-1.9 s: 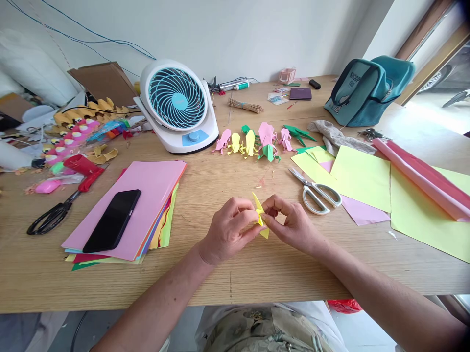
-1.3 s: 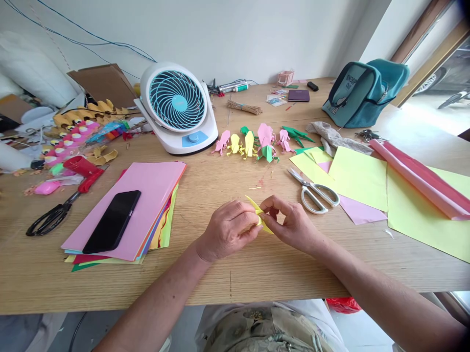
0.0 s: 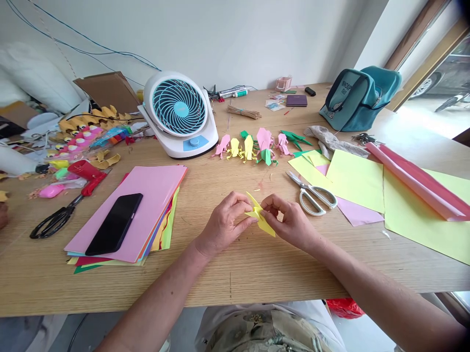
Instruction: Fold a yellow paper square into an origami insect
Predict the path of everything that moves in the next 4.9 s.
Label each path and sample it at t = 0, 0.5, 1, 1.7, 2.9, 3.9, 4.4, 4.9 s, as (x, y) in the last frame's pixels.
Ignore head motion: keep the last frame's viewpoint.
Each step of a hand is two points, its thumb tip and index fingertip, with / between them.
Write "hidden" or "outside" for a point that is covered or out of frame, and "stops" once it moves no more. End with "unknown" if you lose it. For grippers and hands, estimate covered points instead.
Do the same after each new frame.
left hand: (255, 218)/(254, 215) (256, 216)/(250, 210) (253, 212)/(249, 210) (250, 209)/(246, 210) (252, 208)/(248, 199) (254, 213)/(249, 215) stops
right hand: (263, 212)/(264, 214) (261, 215)/(259, 216) (257, 222)/(253, 214) (254, 220)/(254, 221) (254, 218)/(257, 223) (250, 219)/(255, 220) (253, 216)/(256, 214) (257, 214)/(259, 210)

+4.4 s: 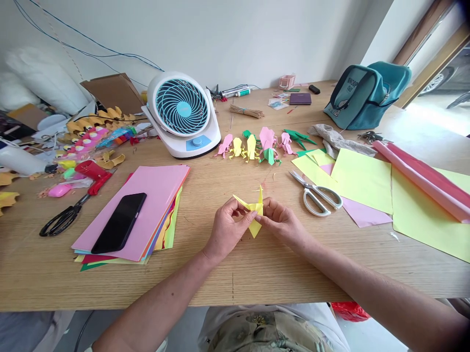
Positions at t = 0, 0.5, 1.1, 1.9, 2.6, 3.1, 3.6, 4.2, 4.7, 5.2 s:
yellow folded origami paper: (256, 210) (256, 210) (257, 211) (257, 211) (257, 212) (257, 213) (257, 216) (263, 229) (260, 227) (256, 216)
left hand: (255, 212)/(251, 214) (259, 212)/(252, 214) (260, 214)/(252, 213) (261, 213)/(253, 214) (260, 213)/(255, 212) (261, 213)/(254, 217) (263, 218)/(255, 221) (263, 229)/(265, 226) (265, 227)/(260, 228) (262, 218)/(251, 222)
right hand: (255, 217)/(258, 214) (259, 214)/(261, 210) (259, 215)/(267, 216) (257, 218)/(257, 213) (254, 218)/(257, 216) (253, 218)/(256, 216) (258, 219)/(263, 218) (267, 223)/(267, 227) (265, 222)/(263, 223) (256, 226)/(258, 219)

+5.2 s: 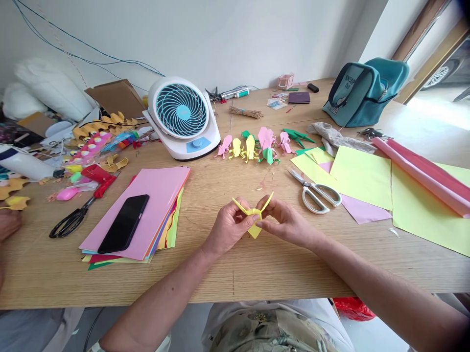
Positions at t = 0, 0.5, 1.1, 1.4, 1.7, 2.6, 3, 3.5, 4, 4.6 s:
left hand: (260, 216)/(249, 221) (257, 217)/(250, 219) (256, 212)/(248, 217) (259, 214)/(250, 218) (257, 212)/(252, 217) (260, 214)/(248, 222) (258, 214)/(253, 216) (244, 200)/(247, 206) (255, 212)/(258, 208) (252, 211)/(251, 206)

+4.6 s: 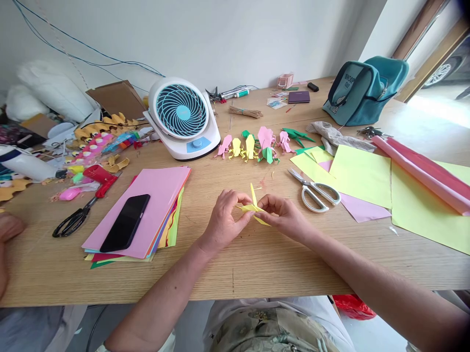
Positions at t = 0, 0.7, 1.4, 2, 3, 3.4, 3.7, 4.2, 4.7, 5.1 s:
left hand: (251, 210)/(250, 205) (256, 207)/(252, 209) (248, 206)/(250, 192) (247, 207)/(252, 196) (250, 209)/(252, 209) (249, 209)/(249, 211) (248, 208)/(250, 211) (250, 209)/(255, 210) (252, 208)/(252, 209) (247, 206)/(252, 206)
right hand: (254, 215)/(258, 213) (253, 211)/(259, 210) (255, 210)/(258, 210) (254, 211)/(257, 211) (257, 213)/(256, 212) (257, 212)/(257, 211) (257, 208)/(256, 210) (257, 207)/(256, 210) (260, 206)/(259, 209) (260, 205)/(260, 207)

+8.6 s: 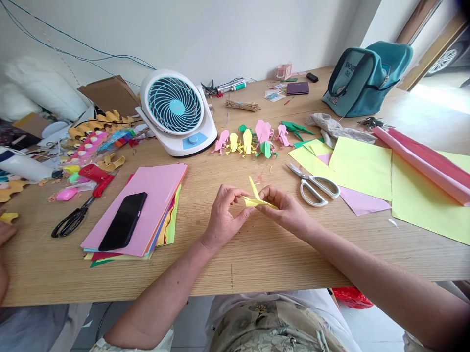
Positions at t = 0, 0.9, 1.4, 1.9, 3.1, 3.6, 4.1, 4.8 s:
left hand: (253, 207)/(249, 197) (249, 204)/(248, 209) (246, 201)/(249, 203) (245, 209)/(253, 206) (248, 210)/(254, 210) (249, 208)/(253, 208) (250, 206)/(249, 203) (248, 205)/(249, 205)

